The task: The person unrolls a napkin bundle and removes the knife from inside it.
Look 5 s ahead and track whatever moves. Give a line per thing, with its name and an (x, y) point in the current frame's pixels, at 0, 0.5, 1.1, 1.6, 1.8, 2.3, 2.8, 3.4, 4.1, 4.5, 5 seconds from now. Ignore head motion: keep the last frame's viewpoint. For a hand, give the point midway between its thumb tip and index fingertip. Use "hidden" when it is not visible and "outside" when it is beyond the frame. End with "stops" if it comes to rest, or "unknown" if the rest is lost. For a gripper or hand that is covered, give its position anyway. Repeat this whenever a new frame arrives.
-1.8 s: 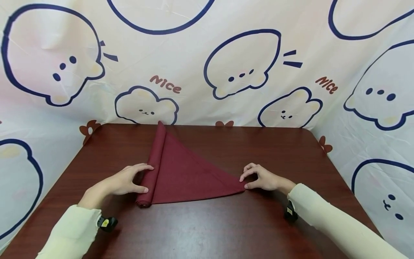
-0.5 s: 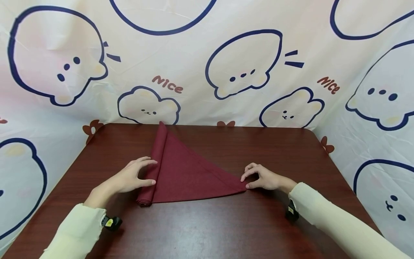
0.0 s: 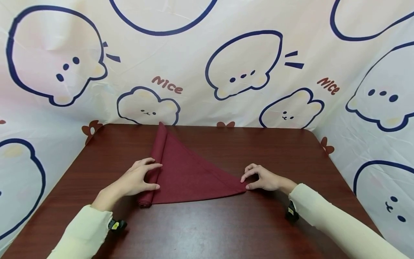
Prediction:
left hand: (157, 176) (157, 180) (151, 179) (145, 179) (143, 179) (139, 178) (148, 176) (151, 180) (148, 181) (148, 181) (145, 182)

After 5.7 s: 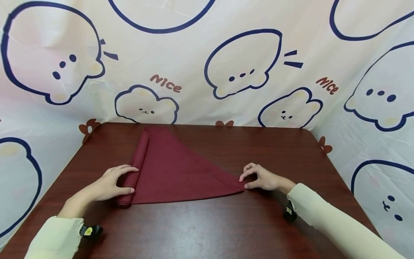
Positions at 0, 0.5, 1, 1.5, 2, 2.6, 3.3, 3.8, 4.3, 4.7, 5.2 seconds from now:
burgundy cloth napkin: (171, 173) (169, 174) (170, 174) (170, 175) (174, 175) (193, 175) (202, 174) (202, 174) (201, 174) (200, 174) (197, 174)
left hand: (133, 181) (129, 180) (129, 180) (131, 180) (137, 180) (155, 180) (165, 174) (172, 179) (168, 182) (163, 179) (155, 180)
right hand: (238, 185) (238, 185) (238, 185) (238, 185) (242, 186) (260, 187) (270, 188) stops

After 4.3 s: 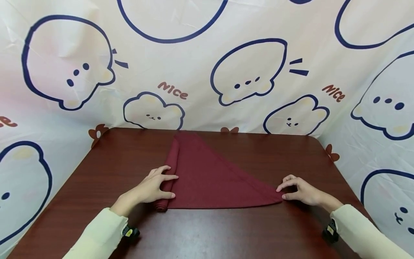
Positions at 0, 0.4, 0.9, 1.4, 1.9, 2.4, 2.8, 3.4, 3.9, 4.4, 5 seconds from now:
burgundy cloth napkin: (206, 180) (204, 180) (202, 180) (200, 179) (199, 179) (200, 180) (200, 180) (200, 180) (199, 179) (198, 179) (196, 179)
left hand: (173, 187) (169, 185) (160, 185) (155, 184) (154, 184) (156, 182) (161, 179) (164, 186) (160, 186) (154, 185) (148, 185)

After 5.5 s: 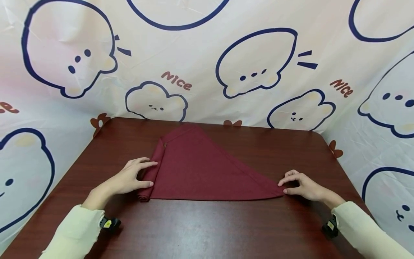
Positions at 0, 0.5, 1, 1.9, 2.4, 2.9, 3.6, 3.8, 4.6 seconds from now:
left hand: (152, 174) (159, 179) (153, 177) (142, 175) (143, 175) (147, 172) (150, 176) (150, 177) (145, 176)

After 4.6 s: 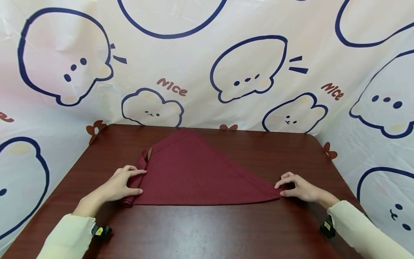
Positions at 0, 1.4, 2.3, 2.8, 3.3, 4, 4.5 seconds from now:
bronze table knife: (149, 156) (140, 158) stops
left hand: (142, 182) (130, 180) (139, 182) (137, 183) stops

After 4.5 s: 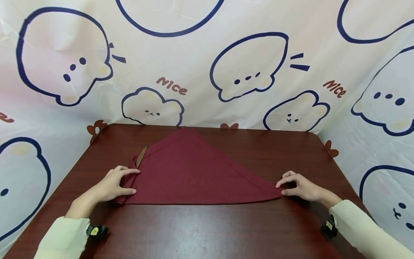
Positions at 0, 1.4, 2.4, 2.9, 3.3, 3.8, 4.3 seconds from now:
bronze table knife: (140, 158) (136, 160) (132, 161) (128, 160) stops
left hand: (135, 182) (127, 181) (123, 183) (118, 182) (117, 182) (123, 182) (123, 185)

